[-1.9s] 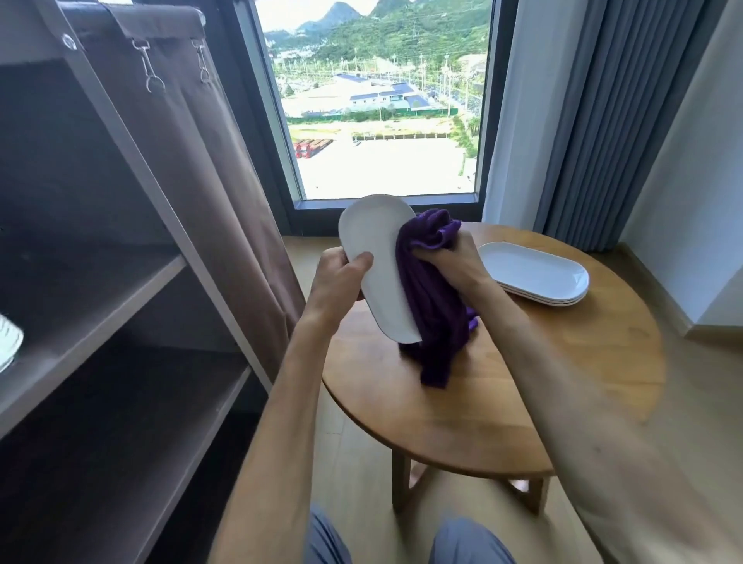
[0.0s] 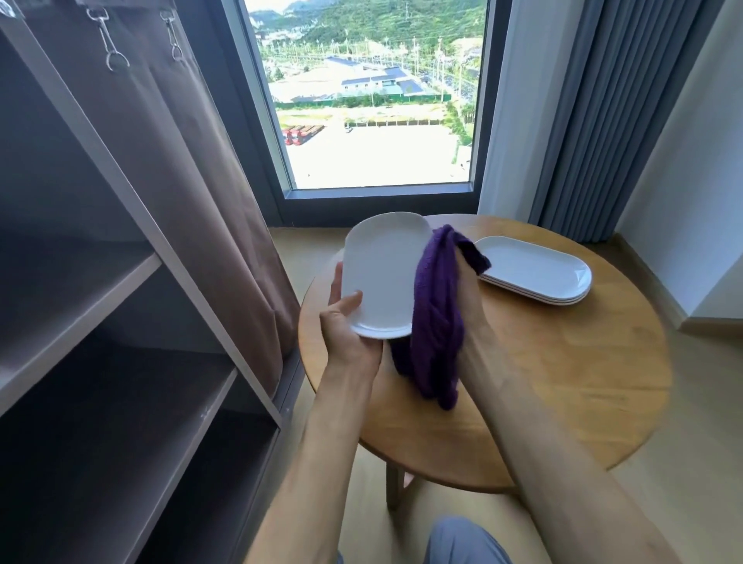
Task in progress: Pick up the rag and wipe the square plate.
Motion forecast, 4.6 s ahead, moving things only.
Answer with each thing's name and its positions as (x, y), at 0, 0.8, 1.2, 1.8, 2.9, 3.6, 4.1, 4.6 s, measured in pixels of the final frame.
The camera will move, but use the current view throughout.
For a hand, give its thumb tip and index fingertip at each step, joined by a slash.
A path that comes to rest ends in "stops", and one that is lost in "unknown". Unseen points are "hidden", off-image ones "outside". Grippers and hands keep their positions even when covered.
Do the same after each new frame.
purple rag: (437, 314) (419, 311) (409, 309) (427, 307) (423, 359) (387, 340) (391, 355) (396, 369)
white rounded rectangular plate: (387, 274) (375, 255) (368, 243) (369, 225) (340, 270) (326, 272) (321, 272) (316, 271)

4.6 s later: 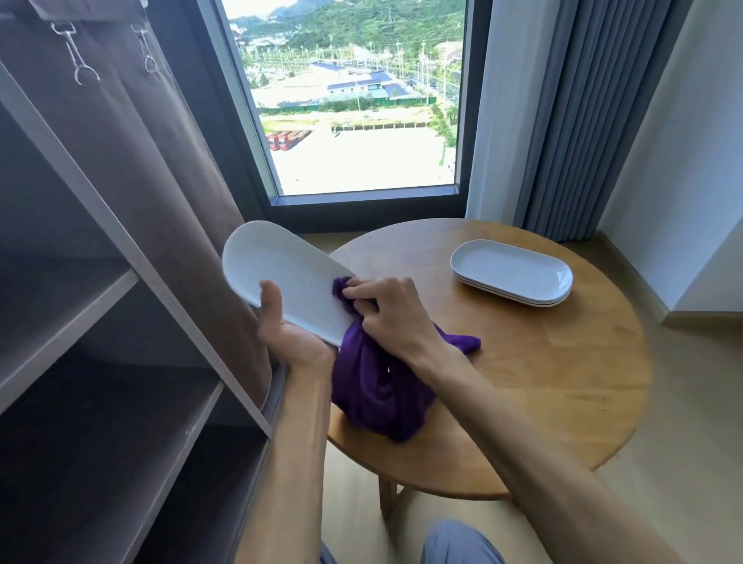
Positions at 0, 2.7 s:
purple rag: (381, 378) (445, 368)
white rounded rectangular plate: (296, 283) (405, 327)
left hand: (279, 275)/(301, 262) (400, 304)/(422, 262)
right hand: (369, 301)/(352, 300) (420, 229)/(403, 227)

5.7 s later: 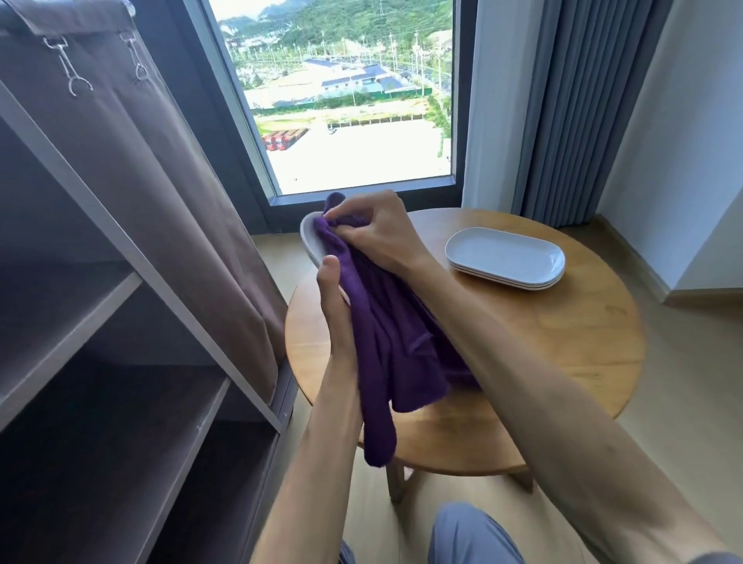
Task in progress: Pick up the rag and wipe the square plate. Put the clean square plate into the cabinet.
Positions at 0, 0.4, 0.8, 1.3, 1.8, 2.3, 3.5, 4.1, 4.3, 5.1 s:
purple rag: (385, 331) (426, 362) (441, 366) (414, 373) (414, 373) (414, 373) (414, 373) (414, 373) (414, 373) (475, 347)
white rounded rectangular plate: hidden (354, 241) (316, 252) (99, 292) outside outside outside outside stops
right hand: (338, 229)/(328, 219) (396, 277)/(375, 282) (451, 279)/(439, 276) (230, 280)/(238, 257) outside outside outside (12, 311)/(14, 302) (198, 285)/(195, 288) (462, 282)/(459, 282)

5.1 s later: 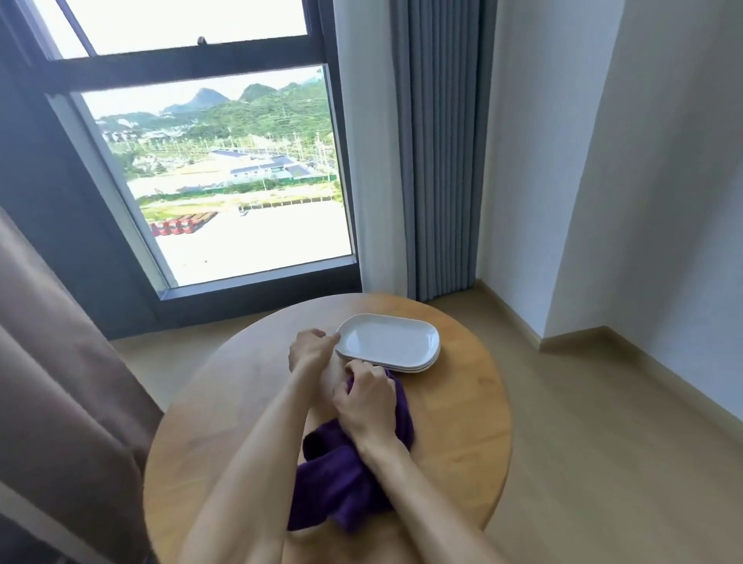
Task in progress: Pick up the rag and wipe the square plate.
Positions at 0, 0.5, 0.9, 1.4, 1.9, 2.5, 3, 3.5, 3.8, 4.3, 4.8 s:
purple rag: (346, 463) (339, 452) (345, 449) (342, 455) (339, 476) (272, 437) (80, 511) (113, 479) (227, 442) (172, 532) (239, 445)
white rounded rectangular plate: (388, 340) (381, 339) (384, 338) (357, 335) (261, 347) (223, 403) (151, 375) (150, 406) (176, 398) (181, 391) (180, 412)
left hand: (337, 335)/(332, 342) (328, 338)/(332, 339) (328, 337)/(329, 338) (320, 328)/(317, 324) (215, 352)/(242, 339) (179, 398)/(212, 384) (166, 358)/(211, 344) (148, 381)/(182, 357) (154, 392)/(163, 367) (146, 383)/(226, 380) (203, 427)/(176, 372)
right hand: (346, 378)/(345, 377) (346, 375)/(344, 377) (346, 368)/(345, 380) (345, 379)/(345, 384) (318, 451)/(351, 381) (281, 363)/(286, 353) (182, 370)/(184, 349) (178, 342)/(193, 348) (255, 345)/(262, 346) (199, 432)/(218, 428) (253, 345)/(271, 354)

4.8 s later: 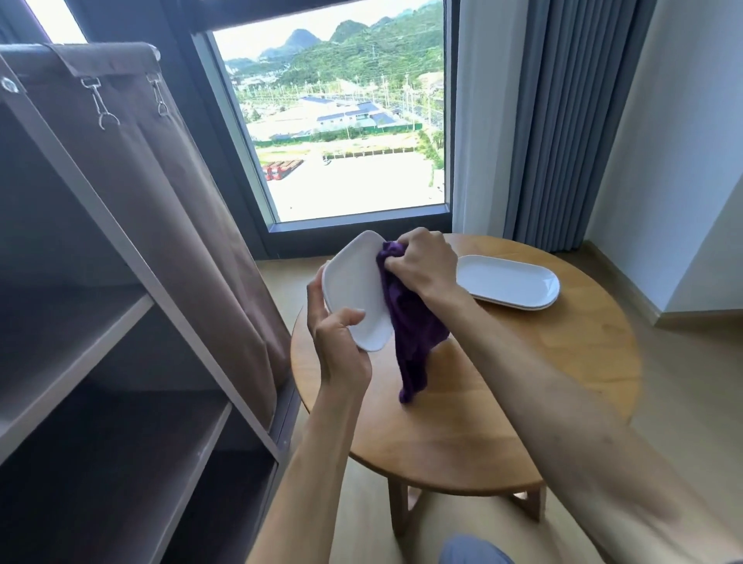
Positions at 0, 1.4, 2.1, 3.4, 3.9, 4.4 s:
purple rag: (412, 320) (460, 319) (502, 280) (483, 309) (447, 297) (444, 362)
white rounded rectangular plate: (360, 290) (400, 270) (413, 296) (381, 273) (367, 279) (352, 285)
left hand: (362, 312)/(340, 265) (392, 240)/(433, 262) (431, 291)/(435, 274) (375, 237)/(343, 264) unknown
right hand: (388, 259)/(406, 267) (422, 269)/(415, 273) (420, 219)/(414, 223) (404, 288)/(429, 292) (361, 233)/(381, 223) (389, 299)/(392, 300)

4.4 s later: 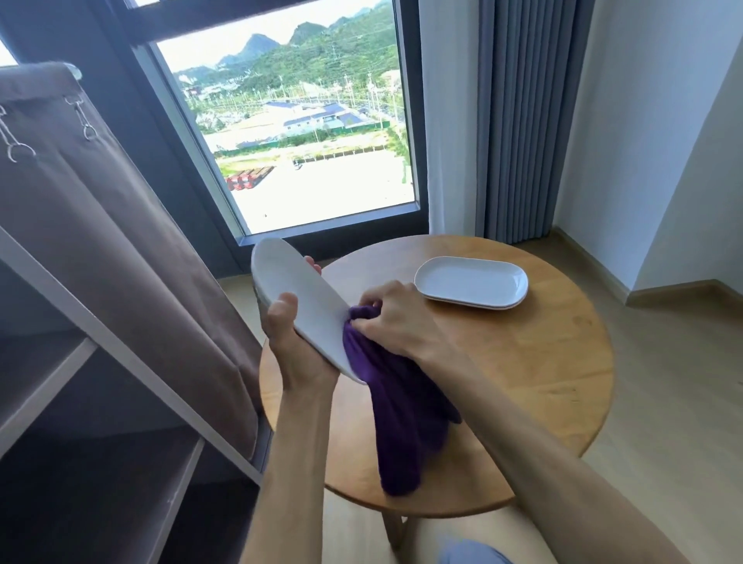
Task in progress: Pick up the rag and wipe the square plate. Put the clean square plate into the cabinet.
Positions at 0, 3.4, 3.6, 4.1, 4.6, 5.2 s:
purple rag: (401, 395) (428, 387) stops
white rounded rectangular plate: (308, 309) (354, 296) (305, 295) (165, 308) outside outside
left hand: (285, 283)/(303, 266) (339, 293)/(284, 276) (299, 323)/(231, 294) (171, 354)/(38, 338) outside outside
right hand: (352, 316)/(356, 318) (395, 277)/(384, 258) (357, 267)/(344, 258) (243, 236)/(230, 248) outside outside

